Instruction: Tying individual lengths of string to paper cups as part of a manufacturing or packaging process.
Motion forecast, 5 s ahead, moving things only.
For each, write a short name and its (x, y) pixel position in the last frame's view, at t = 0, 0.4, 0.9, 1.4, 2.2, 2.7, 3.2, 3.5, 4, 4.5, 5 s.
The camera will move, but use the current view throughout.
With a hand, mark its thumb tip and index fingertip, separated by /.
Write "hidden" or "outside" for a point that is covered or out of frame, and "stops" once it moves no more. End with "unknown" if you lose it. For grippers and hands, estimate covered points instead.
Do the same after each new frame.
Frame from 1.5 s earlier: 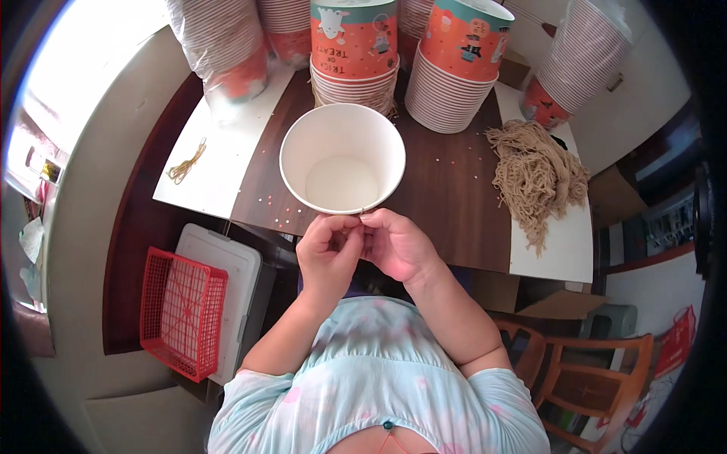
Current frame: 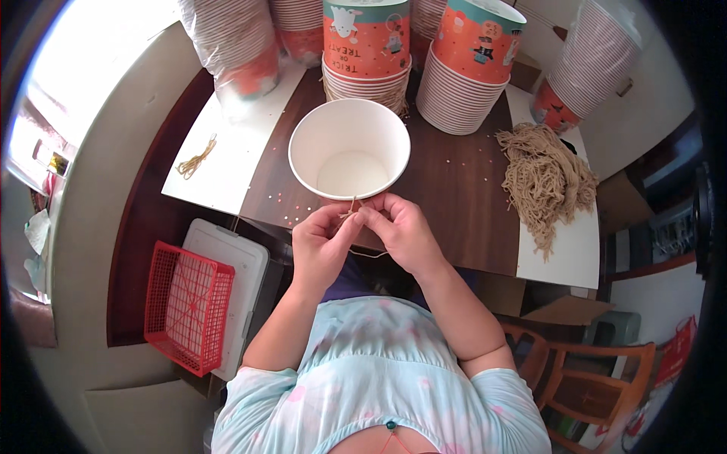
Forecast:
orange paper cup with white interior: (350, 152) (341, 155) (335, 156) (339, 160) (408, 175) (414, 169) (414, 169) (414, 169) (414, 169) (411, 189) (402, 197)
length of tan string: (361, 252) (357, 250) (355, 252) (363, 239) (380, 214) (419, 145) (401, 161) (387, 165) (430, 188) (458, 199) (450, 209)
left hand: (355, 216)/(355, 211) (343, 213)/(346, 217) (344, 213)/(346, 223) (358, 253)/(359, 257) (290, 226)/(288, 234) (382, 157)/(386, 178) (392, 159)/(396, 181) (379, 160)/(387, 180) (369, 177)/(368, 157) (367, 145)/(370, 147) (376, 154)/(360, 145)
right hand: (362, 207)/(357, 211) (368, 205)/(367, 204) (370, 194)/(380, 194) (360, 232)/(354, 222) (452, 219)/(451, 207) (427, 139)/(418, 145) (382, 178)/(364, 144) (398, 173)/(390, 161) (417, 170)/(420, 165) (433, 149)/(436, 148) (426, 149)/(430, 153)

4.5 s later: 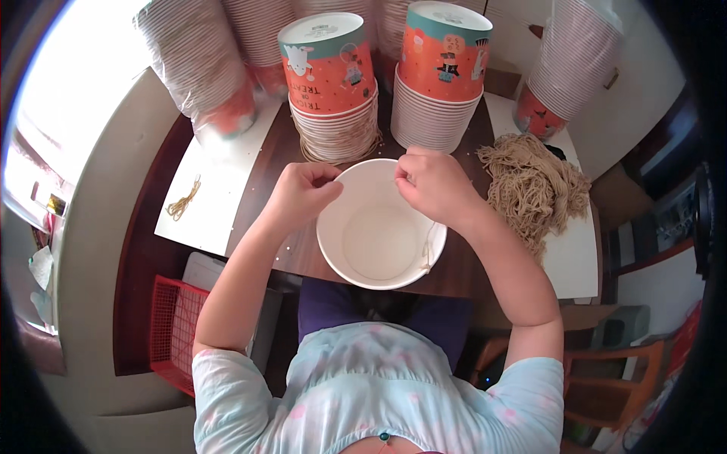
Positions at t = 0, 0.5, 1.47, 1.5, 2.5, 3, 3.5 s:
orange paper cup with white interior: (381, 225) (374, 233) (400, 238) (400, 238) (387, 218) (393, 233) (393, 233)
length of tan string: (432, 229) (423, 241) (392, 232) (392, 232) (372, 261) (357, 250) (360, 248)
left hand: (335, 184)/(340, 184) (346, 191)/(331, 182) (332, 209)/(343, 207) (333, 209)/(344, 207) (328, 253)/(334, 259) (342, 256)/(354, 262) (343, 272)/(348, 271)
right hand: (402, 180)/(405, 179) (394, 182)/(398, 185) (363, 212)/(368, 214) (363, 212)/(369, 214) (395, 283)/(396, 263) (340, 274)/(336, 272) (380, 278)/(380, 269)

